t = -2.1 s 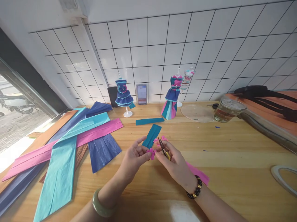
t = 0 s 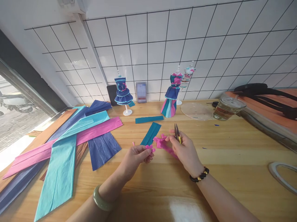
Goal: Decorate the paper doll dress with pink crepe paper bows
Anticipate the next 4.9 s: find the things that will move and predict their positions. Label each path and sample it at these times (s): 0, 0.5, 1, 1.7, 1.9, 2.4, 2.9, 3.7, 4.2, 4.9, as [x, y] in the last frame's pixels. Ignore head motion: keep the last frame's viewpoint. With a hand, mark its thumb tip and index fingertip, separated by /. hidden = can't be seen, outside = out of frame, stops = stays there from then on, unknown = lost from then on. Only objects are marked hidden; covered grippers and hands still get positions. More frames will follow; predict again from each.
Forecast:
small pink paper flower: [149, 149] [148, 147] [150, 149] [144, 145] [144, 145] [145, 148] [145, 148] [144, 148] [145, 153] [145, 155]
yellow and black thread snips: [178, 135] [165, 143] [164, 145] [155, 148] [152, 149] [152, 152] [152, 152] [152, 152] [152, 157] [152, 159]
left hand: [153, 149]/[154, 156] [153, 148]/[153, 155] [154, 150]/[154, 156] [148, 148]/[150, 150] [148, 148]/[150, 149] [149, 151]/[148, 152] [149, 152]/[147, 152] [149, 151]/[148, 152] [149, 160]/[150, 158] [148, 162]/[150, 160]
right hand: [170, 135]/[169, 133] [157, 147]/[156, 145] [157, 149]/[156, 146] [159, 146]/[160, 158] [156, 149]/[162, 163] [155, 151]/[159, 163] [156, 150]/[158, 162] [156, 150]/[160, 160] [156, 157]/[157, 164] [156, 160]/[159, 168]

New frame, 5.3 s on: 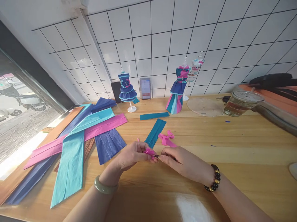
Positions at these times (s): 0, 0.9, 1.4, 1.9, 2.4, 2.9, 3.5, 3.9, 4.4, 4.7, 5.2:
small pink paper flower: [150, 153] [150, 152] [150, 152] [150, 153] [151, 152] [153, 156] [157, 161] [159, 151] [157, 151] [157, 153] [155, 149]
yellow and black thread snips: [159, 157] [163, 157] [162, 157] [162, 157] [162, 157] [168, 149] [165, 150] [171, 141] stops
left hand: [153, 159]/[155, 156] [152, 158]/[153, 156] [153, 159]/[154, 156] [153, 159]/[154, 156] [154, 158]/[154, 156] [158, 163]/[158, 163] [161, 166]/[163, 167] [161, 160]/[162, 157] [158, 150]/[159, 155] stops
right hand: [161, 156]/[165, 164] [161, 158]/[161, 163] [162, 157]/[166, 165] [161, 156]/[167, 165] [161, 155]/[170, 166] [159, 155]/[159, 147] [158, 153]/[156, 145] [161, 144]/[163, 140] [162, 141]/[162, 140] [159, 148]/[159, 140] [160, 146]/[161, 139]

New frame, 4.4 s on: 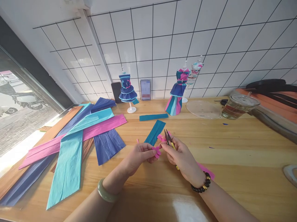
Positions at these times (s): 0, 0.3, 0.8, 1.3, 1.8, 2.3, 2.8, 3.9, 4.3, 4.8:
small pink paper flower: [157, 152] [156, 154] [155, 150] [156, 148] [153, 145] [150, 147] [150, 148] [150, 148] [148, 144] [149, 144]
yellow and black thread snips: [170, 141] [167, 144] [169, 142] [172, 142] [170, 143] [157, 149] [158, 150] [157, 150] [156, 147] [157, 146]
left hand: [158, 151]/[159, 156] [158, 154]/[158, 157] [159, 152]/[158, 155] [160, 152]/[160, 152] [157, 148]/[156, 151] [153, 150]/[153, 150] [154, 151]/[150, 151] [153, 152]/[150, 152] [152, 146]/[149, 147] [153, 146]/[151, 148]
right hand: [162, 142]/[162, 141] [159, 149]/[159, 141] [160, 147]/[160, 140] [161, 145]/[163, 139] [160, 144]/[162, 142] [160, 148]/[167, 164] [160, 151]/[167, 162] [160, 150]/[165, 161] [160, 149]/[161, 159] [160, 148]/[158, 155]

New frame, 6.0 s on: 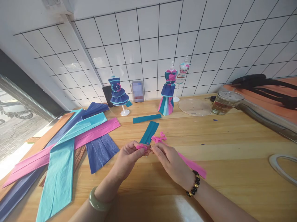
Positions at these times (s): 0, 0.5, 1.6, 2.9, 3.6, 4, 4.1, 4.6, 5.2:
small pink paper flower: [142, 147] [147, 157] [148, 150] [136, 139] [138, 139] [141, 140] [142, 140] [155, 157] [156, 154]
yellow and black thread snips: [155, 150] [158, 151] [172, 135] [208, 119] [207, 132] [198, 129] [197, 129] [204, 132] [204, 132]
pink paper scrap with cutouts: [160, 138] [160, 138] [160, 138] [203, 127] [212, 126] stops
narrow pink crepe paper strip: [187, 161] [187, 161] [187, 161] [187, 161] [195, 134] [190, 130] stops
left hand: [145, 149]/[143, 151] [153, 160]/[150, 162] [148, 152]/[150, 157] [136, 139]/[137, 142] [137, 142]/[139, 144] [139, 143]/[143, 145] [140, 144]/[144, 145] [146, 159]/[157, 155] [150, 153]/[150, 139]
right hand: [154, 147]/[155, 157] [151, 154]/[152, 154] [163, 134]/[165, 137] [207, 126]/[206, 124] [205, 136]/[204, 134] [202, 134]/[198, 129] [197, 133]/[193, 129] [154, 151]/[151, 150] [156, 153]/[155, 144]

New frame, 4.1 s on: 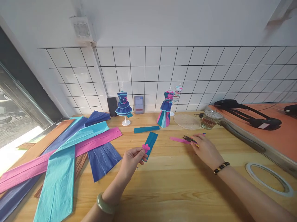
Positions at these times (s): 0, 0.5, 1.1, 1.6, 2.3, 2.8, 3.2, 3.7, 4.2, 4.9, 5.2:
small pink paper flower: [146, 148] [158, 163] [158, 160] [158, 163] [157, 163] [157, 164] [162, 154] [164, 153] stops
yellow and black thread snips: [191, 140] [196, 143] stops
left hand: [146, 150]/[148, 152] [151, 164]/[160, 161] [154, 158]/[153, 147] [157, 159]/[153, 150] [158, 160]/[153, 151] [157, 160]/[153, 153] [151, 155]/[147, 150] [152, 155]/[148, 151] [149, 150]/[148, 155] [145, 148]/[143, 162] [144, 146]/[143, 160]
right hand: [191, 144]/[188, 140] [159, 156]/[155, 156] [160, 158]/[158, 152] [160, 158]/[158, 152] [160, 158]/[158, 152] [159, 158]/[156, 153] [164, 151]/[163, 147] [169, 151]/[165, 148] [171, 143]/[171, 150] [169, 143]/[176, 153] [173, 140]/[175, 151]

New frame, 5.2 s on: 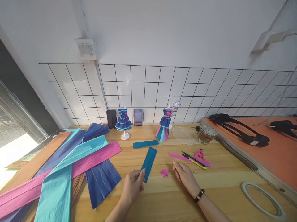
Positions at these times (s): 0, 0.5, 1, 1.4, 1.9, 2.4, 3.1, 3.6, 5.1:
mini mannequin in long pink, teal and blue dress: [165, 124] [165, 124] [165, 124] [167, 123] [167, 135] [160, 139] [155, 145] stops
wide teal crepe paper strip: [148, 163] [148, 163] [148, 163] [148, 163] [148, 162] [131, 157] [131, 160] stops
white tape roll: [263, 201] [263, 201] [263, 201] [263, 201] [263, 201] [263, 201] [263, 201] [263, 201] [237, 206]
left hand: [145, 168]/[144, 183] [145, 168]/[143, 181] [143, 167]/[142, 180] [142, 166]/[141, 179] [141, 173]/[141, 172] [120, 163]/[120, 164] [121, 161]/[119, 154] [123, 161]/[120, 153] [186, 200]/[182, 204]
right hand: [173, 161]/[175, 171] [181, 131]/[184, 141] [167, 105]/[169, 107] [170, 104]/[173, 109] [173, 111]/[173, 114] [165, 115]/[165, 119] [159, 121]/[156, 117] [176, 120]/[174, 114] outside/[227, 219]

